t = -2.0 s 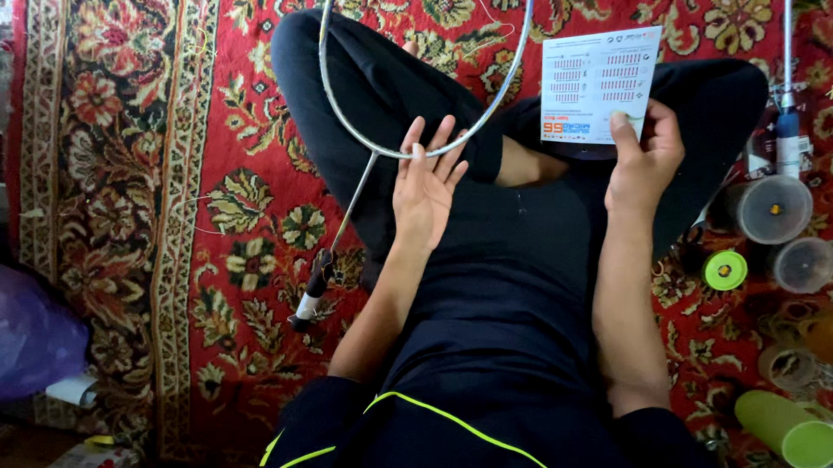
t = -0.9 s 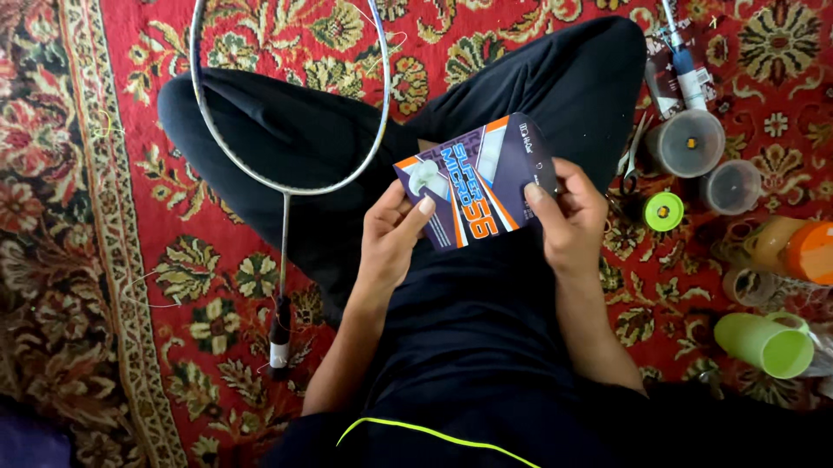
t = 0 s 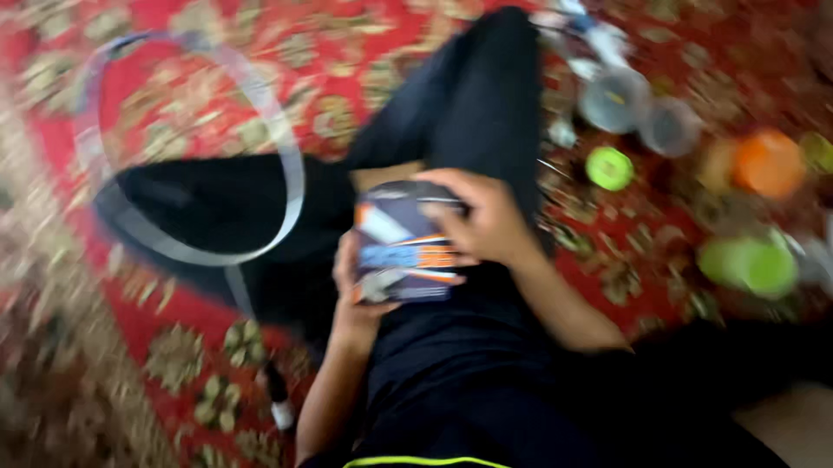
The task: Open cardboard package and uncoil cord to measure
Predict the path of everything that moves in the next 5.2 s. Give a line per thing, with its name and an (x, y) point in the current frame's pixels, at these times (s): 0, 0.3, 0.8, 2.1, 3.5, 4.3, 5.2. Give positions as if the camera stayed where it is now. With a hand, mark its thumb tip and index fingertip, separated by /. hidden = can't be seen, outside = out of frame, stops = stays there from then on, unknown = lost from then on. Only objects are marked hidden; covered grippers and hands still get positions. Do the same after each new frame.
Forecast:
purple cardboard string package: (407, 242) (382, 248) (429, 219) (431, 234) (431, 237) (419, 234) (429, 228)
awl with clear handle: hidden hidden hidden (574, 223) (518, 236) (516, 243) (512, 253)
left hand: (370, 287)/(348, 226) (343, 269)/(383, 207) (373, 225)/(448, 182) (393, 234)/(449, 201) (406, 227)/(444, 217) (368, 218)/(418, 202) (391, 228)/(422, 213)
right hand: (426, 208)/(418, 179) (502, 148)/(498, 138) (557, 164)/(562, 153) (504, 211)/(492, 207) (431, 226)/(425, 226) (431, 240)/(422, 241) (427, 244)/(424, 247)

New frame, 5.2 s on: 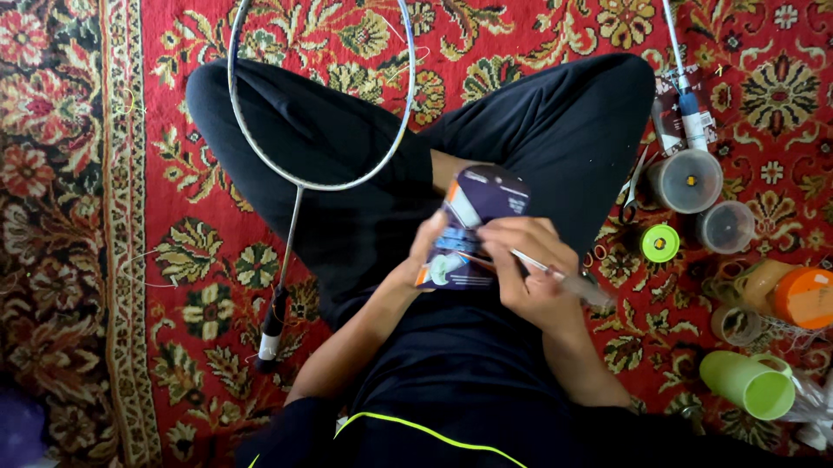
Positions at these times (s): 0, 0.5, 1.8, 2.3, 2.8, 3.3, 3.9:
purple cardboard string package: (472, 229) (478, 244) (380, 273) (435, 230) (450, 221) (449, 258) (454, 220)
awl with clear handle: (562, 277) (568, 258) (480, 244) hidden hidden hidden hidden
left hand: (438, 213)/(471, 212) (467, 226)/(501, 242) (369, 272)/(450, 267) (386, 212)/(461, 210) (422, 212)/(464, 216) (442, 235)/(482, 252) (413, 205)/(478, 199)
right hand: (484, 236)/(480, 238) (491, 225)/(484, 225) (492, 216)/(475, 197) (516, 213)/(529, 195) (435, 223)/(441, 221) (469, 190)/(470, 202) (614, 229)/(609, 217)

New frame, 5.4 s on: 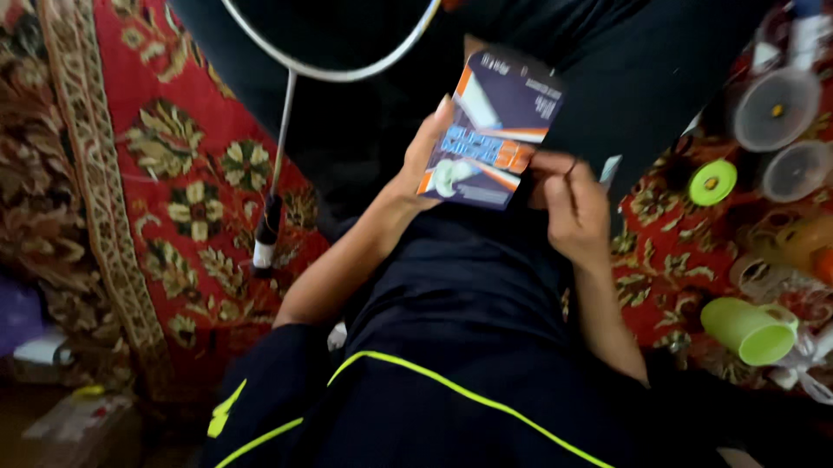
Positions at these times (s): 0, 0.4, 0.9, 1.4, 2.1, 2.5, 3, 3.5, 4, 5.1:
purple cardboard string package: (492, 130) (518, 130) (517, 133) (516, 136) (514, 132) (515, 132) (522, 119) (521, 104) (500, 73) (506, 97)
thin metal blade: hidden (511, 138) (508, 134) (510, 137) (510, 133) (512, 131) hidden hidden hidden (512, 80)
left hand: (444, 105)/(496, 108) (469, 110)/(511, 109) (474, 96)/(513, 128) (483, 101)/(507, 143) (486, 97)/(518, 135) (490, 96)/(488, 114) (512, 70)/(508, 97) (502, 61)/(517, 91) (485, 26)/(484, 55) (489, 46)/(492, 50)
right hand: (557, 175)/(538, 157) (529, 164)/(532, 154) (525, 161)/(525, 158) (524, 157)/(524, 151) (528, 155)/(524, 150) (528, 152)/(527, 145) (559, 140)/(551, 141) (594, 139)/(580, 135) (587, 124)/(581, 113) (524, 111)/(522, 103)

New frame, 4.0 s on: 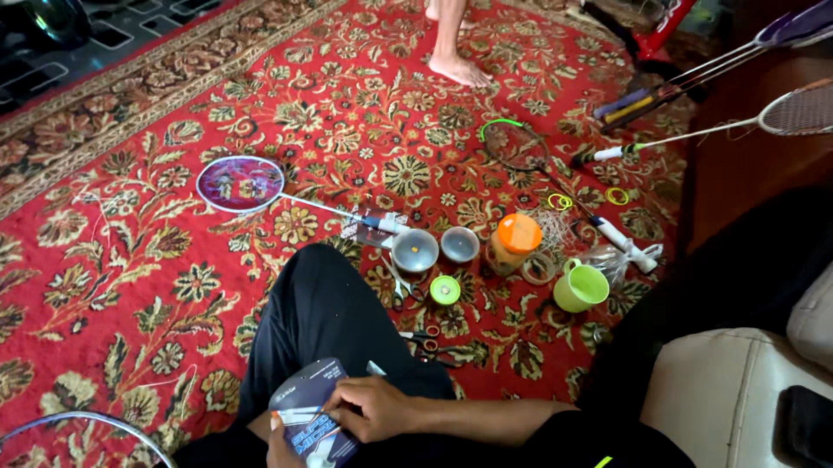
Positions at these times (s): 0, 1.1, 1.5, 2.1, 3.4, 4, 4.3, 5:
purple cardboard string package: (315, 416) (325, 428) (321, 428) (327, 421) (309, 436) (310, 437) (312, 433) (318, 428)
coil of white string: hidden hidden hidden hidden (287, 403) outside outside (227, 459)
thin metal blade: hidden (289, 439) (293, 434) (260, 442) (261, 356) (300, 417) hidden hidden
small clear plastic scrap: (376, 369) (376, 369) (376, 369) (376, 369) (376, 369) (376, 369) (376, 369) (360, 397)
left hand: (277, 415)/(298, 421) (274, 432)/(285, 425) (275, 429)/(287, 431) (306, 438)/(294, 444) (321, 455)/(224, 443) (258, 467)/(251, 463) (264, 459)/(255, 452) (274, 443)/(262, 444)
right hand: (331, 413)/(327, 411) (312, 440)/(307, 439) (317, 436)/(312, 433) (291, 439)/(265, 436) (299, 375)/(280, 360) (319, 406)/(303, 403) (373, 344)/(374, 337) (359, 401)/(355, 378)

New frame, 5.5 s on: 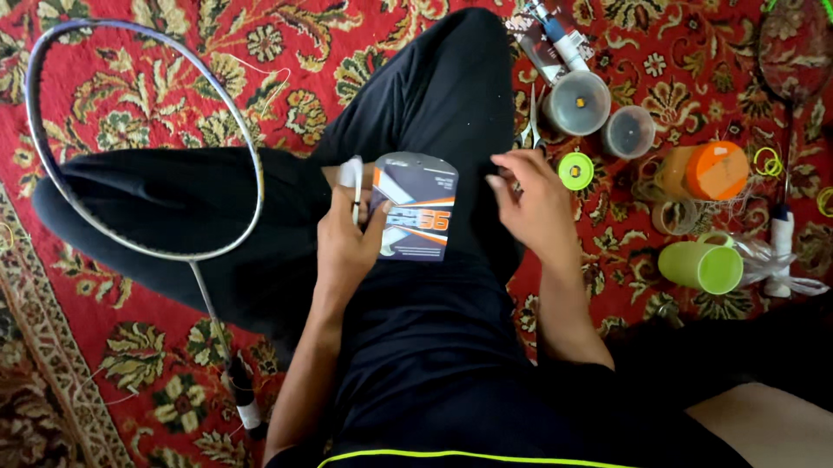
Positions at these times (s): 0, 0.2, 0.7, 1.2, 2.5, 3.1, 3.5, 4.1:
purple cardboard string package: (414, 208) (438, 207) (554, 217) (552, 238) stops
coil of white string: (353, 185) (380, 186) (376, 173) (374, 168) (369, 217) (373, 201) (350, 201) (349, 202)
large black-handled scissors: (531, 130) (531, 130) (531, 130) (532, 121) (460, 203) (455, 187) (405, 228) (401, 229)
small clear plastic scrap: (481, 193) (489, 186) (507, 169) stops
left hand: (386, 205)/(364, 209) (404, 203)/(380, 205) (370, 197)/(385, 198) (382, 194)/(389, 187) (414, 244)/(411, 213) (398, 230)/(398, 225) (393, 223)/(392, 223) (396, 226)/(395, 232)
right hand: (492, 179)/(493, 161) (466, 188)/(477, 149) (563, 182)/(554, 163) (521, 150)/(535, 153) (418, 239)/(443, 193) (420, 247)/(432, 208) (405, 272)/(434, 241) (425, 271)/(437, 246)

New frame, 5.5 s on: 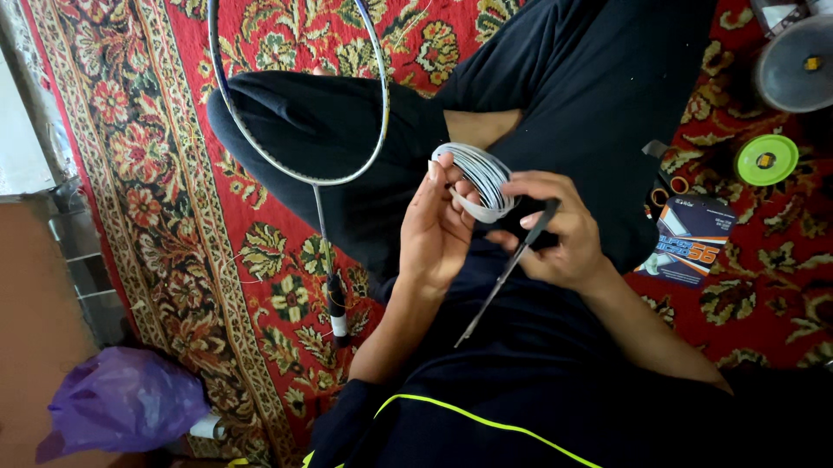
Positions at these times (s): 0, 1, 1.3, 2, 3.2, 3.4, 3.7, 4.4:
coil of white string: (474, 182) (466, 198) (467, 190) (477, 195) (475, 193) (460, 170) (500, 206) (501, 234)
large black-handled scissors: (508, 269) (563, 264) (547, 267) (611, 239) (591, 212) (598, 201) (608, 247) (628, 230)
left hand: (435, 170)/(452, 156) (462, 184)/(459, 170) (469, 186)/(464, 178) (478, 191)/(477, 169) (491, 198)/(487, 166) (494, 211)/(496, 176) (497, 234)/(513, 232) (485, 226)/(498, 211)
right hand: (486, 231)/(521, 219) (502, 226)/(559, 199) (502, 222)/(556, 199) (518, 200)/(531, 179) (511, 216)/(540, 184) (514, 218)/(561, 173) (497, 228)/(549, 187) (524, 212)/(551, 184)

